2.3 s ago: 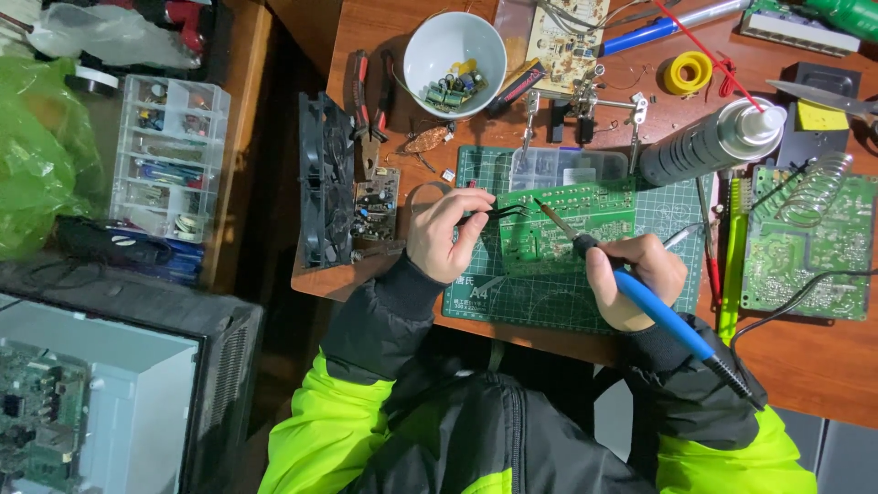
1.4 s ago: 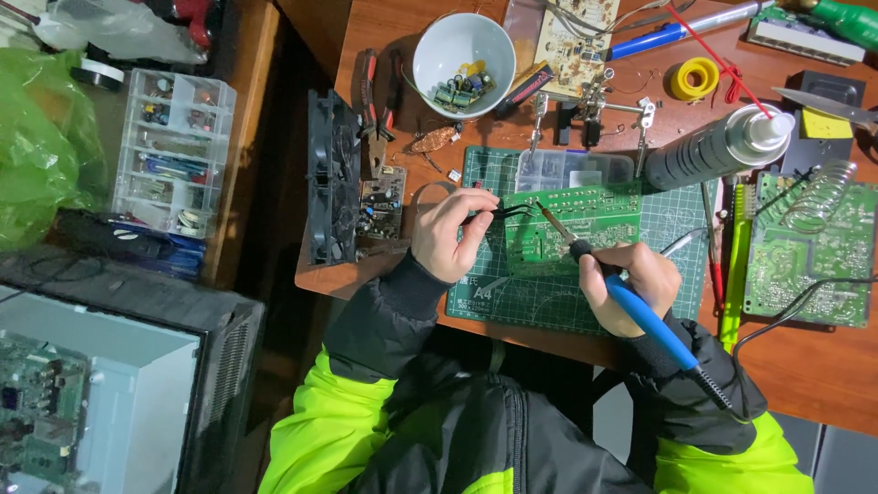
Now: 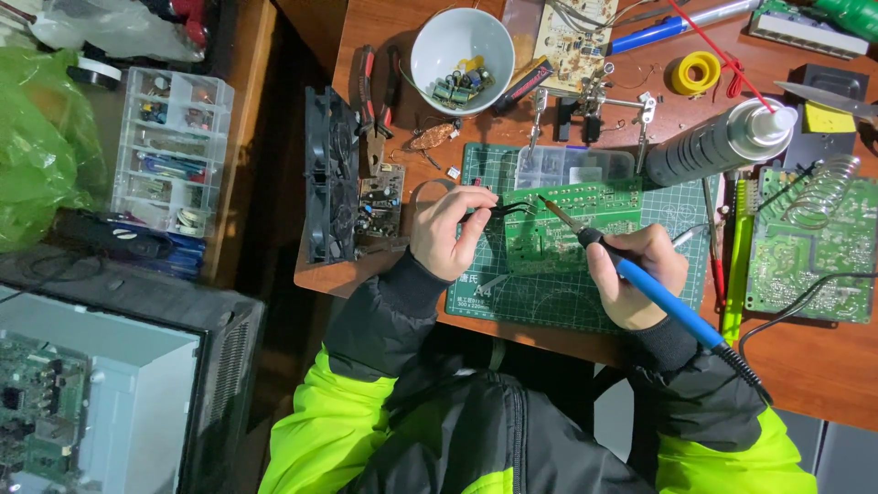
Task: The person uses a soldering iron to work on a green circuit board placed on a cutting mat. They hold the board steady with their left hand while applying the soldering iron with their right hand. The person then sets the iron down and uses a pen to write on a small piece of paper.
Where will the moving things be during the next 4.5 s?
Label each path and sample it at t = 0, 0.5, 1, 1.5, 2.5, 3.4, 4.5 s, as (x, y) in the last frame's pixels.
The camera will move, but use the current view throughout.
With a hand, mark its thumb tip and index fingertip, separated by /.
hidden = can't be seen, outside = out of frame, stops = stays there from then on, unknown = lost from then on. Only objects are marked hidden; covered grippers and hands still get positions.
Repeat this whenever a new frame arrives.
blue-handled soldering iron: (634, 273) (635, 275) (633, 274) (634, 274) (618, 291) stops
right hand: (600, 238)/(609, 242) (602, 238)/(610, 242) (599, 239)/(608, 241) (603, 239)/(611, 243) (581, 256)/(584, 253) (569, 265)/(576, 259) (572, 267)/(579, 258)

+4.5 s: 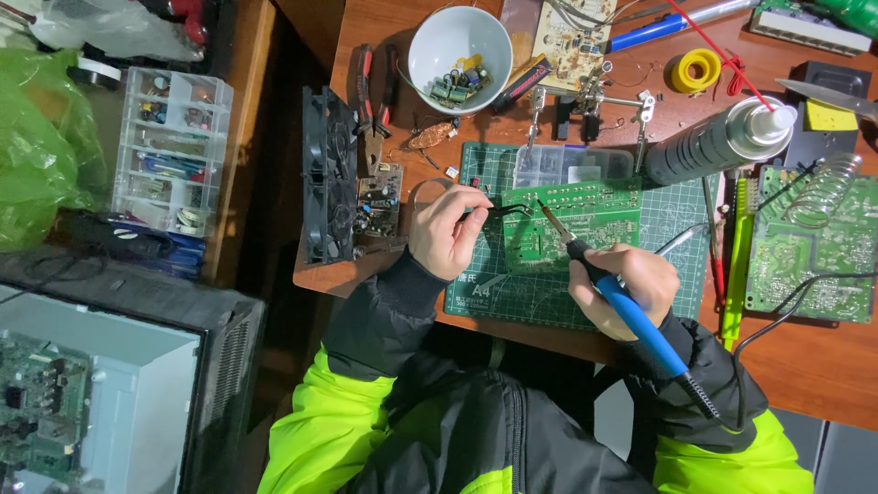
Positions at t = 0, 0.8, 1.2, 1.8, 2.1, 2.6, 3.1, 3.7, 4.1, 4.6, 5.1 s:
right hand: (570, 266)/(577, 258) (577, 260)/(585, 256) (580, 259)/(586, 252) (584, 256)/(588, 249) (585, 256)/(589, 250) (583, 261)/(587, 252) (577, 258)/(581, 251) (582, 258)/(586, 252) (583, 255)/(586, 251) (588, 255)/(590, 251) (589, 253)/(593, 249)

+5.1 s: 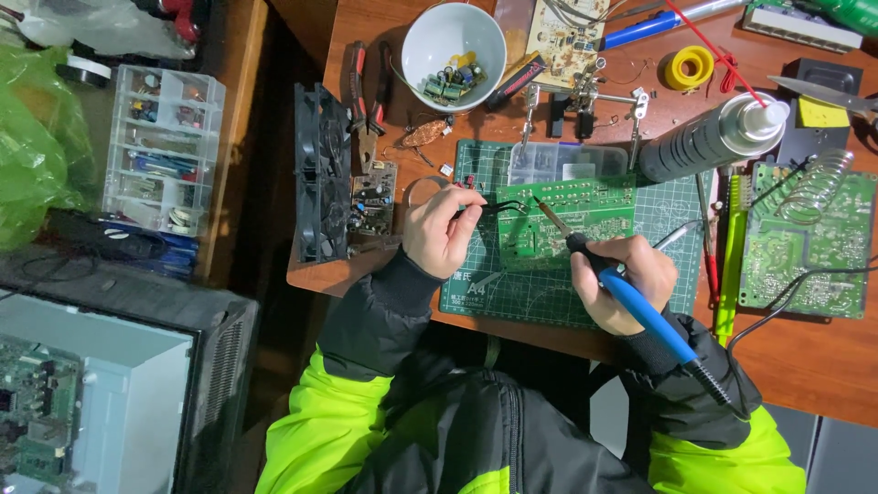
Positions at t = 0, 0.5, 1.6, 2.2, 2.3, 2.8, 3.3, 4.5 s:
blue-handled soldering iron: (617, 285) (691, 323) (710, 340) (702, 340) (700, 340) (695, 338) (693, 336) (676, 322)
black curved tweezers: (487, 207) (499, 223) (495, 292) (503, 281) (508, 282) (521, 282) stops
left hand: (472, 205)/(484, 208) (498, 229)/(503, 212) (514, 298)/(509, 285) (514, 281)/(510, 277) (520, 284)/(516, 278) (517, 280)/(536, 280) (535, 283)/(529, 280) (530, 286)/(526, 281)
right hand: (583, 250)/(587, 246) (664, 296)/(690, 296) (690, 318)/(703, 306) (673, 310)/(688, 309) (672, 311)/(686, 309) (667, 312)/(678, 306) (665, 306)/(678, 305) (646, 295)/(660, 286)

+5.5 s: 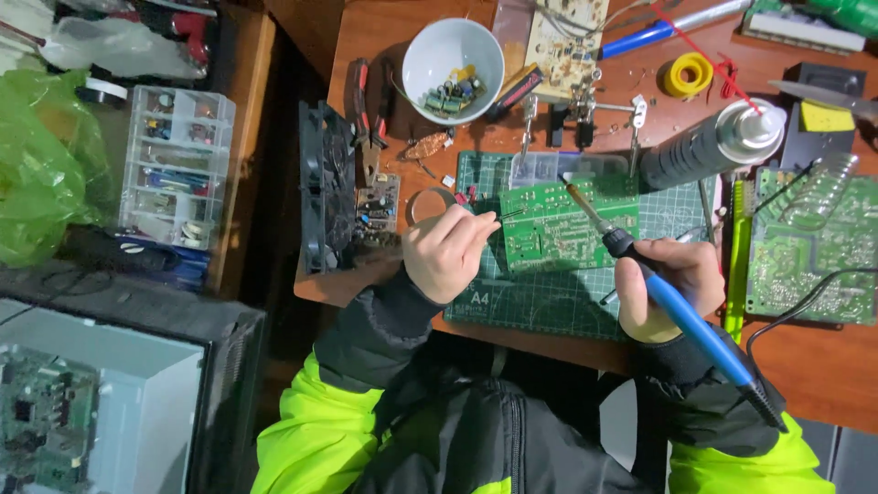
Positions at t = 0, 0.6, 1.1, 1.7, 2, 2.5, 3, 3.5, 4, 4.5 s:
blue-handled soldering iron: (657, 285) (642, 281) (629, 282) (625, 277) (624, 278) (616, 282) stops
black curved tweezers: (491, 221) (490, 205) stops
left hand: (498, 224)/(491, 218) (495, 210)/(493, 211) stops
right hand: (628, 258)/(646, 253) (616, 243)/(620, 245) (602, 246)/(604, 246) (596, 241)/(599, 242) (598, 242)/(601, 242) (584, 248)/(589, 245) (582, 253)/(585, 250) stops

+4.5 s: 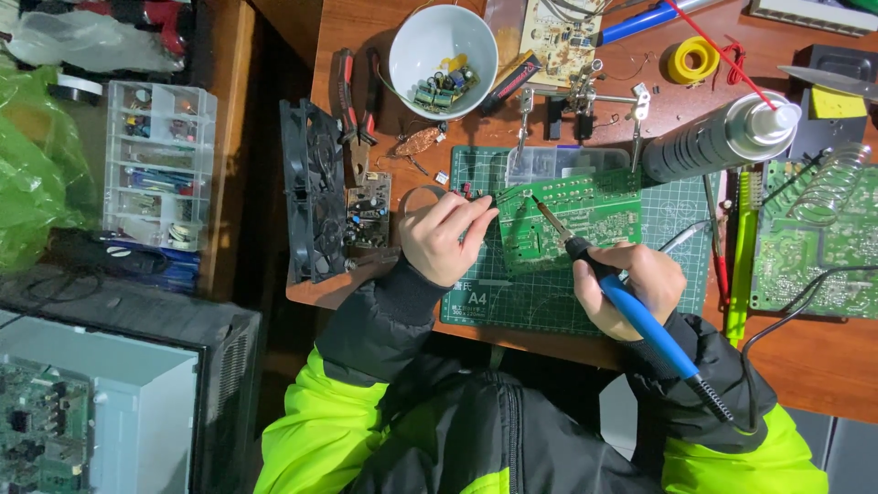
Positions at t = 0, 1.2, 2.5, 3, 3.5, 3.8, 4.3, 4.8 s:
right hand: (580, 263)/(587, 255) (582, 262)/(584, 254) (582, 260)/(585, 253) (573, 267)/(576, 256) (582, 265)/(585, 253) (575, 268)/(580, 257) (579, 265)/(582, 254) (597, 256)/(602, 246)

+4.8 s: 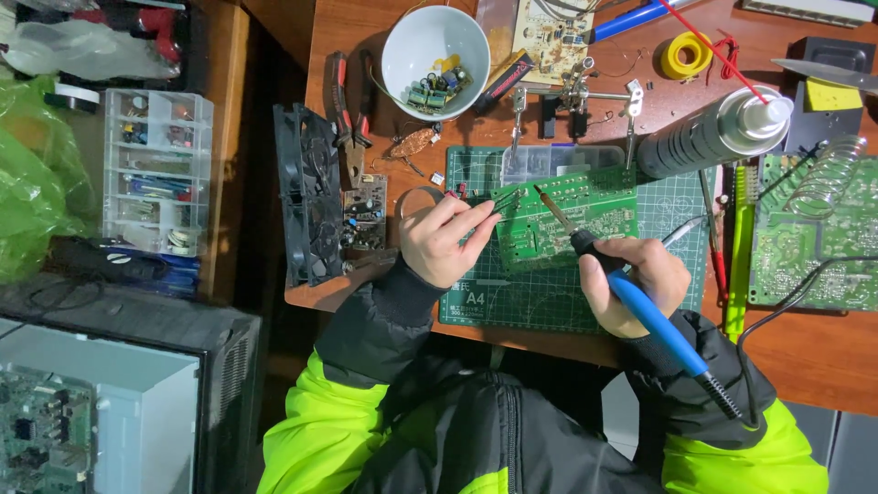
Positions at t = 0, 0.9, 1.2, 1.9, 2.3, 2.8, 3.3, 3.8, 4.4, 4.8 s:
right hand: (592, 254)/(597, 243) (583, 251)/(587, 249) (582, 250)/(586, 246) (578, 252)/(581, 246) (582, 251)/(583, 246) (583, 252)/(587, 246) (583, 249)/(586, 242) (584, 254)/(588, 247) (583, 251)/(587, 247) (579, 256)/(581, 252)

